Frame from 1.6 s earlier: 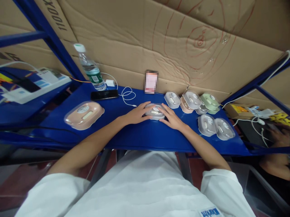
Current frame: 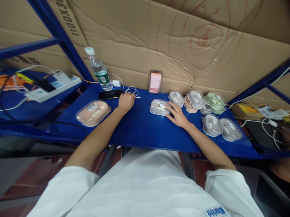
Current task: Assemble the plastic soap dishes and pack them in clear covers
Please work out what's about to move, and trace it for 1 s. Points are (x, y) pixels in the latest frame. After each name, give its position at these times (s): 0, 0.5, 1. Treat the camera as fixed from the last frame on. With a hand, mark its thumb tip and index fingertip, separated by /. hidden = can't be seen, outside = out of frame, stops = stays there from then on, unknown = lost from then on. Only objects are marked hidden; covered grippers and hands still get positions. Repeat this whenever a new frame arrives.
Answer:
left hand: (134, 98)/(136, 98) (140, 100)/(142, 97) (155, 118)/(156, 100)

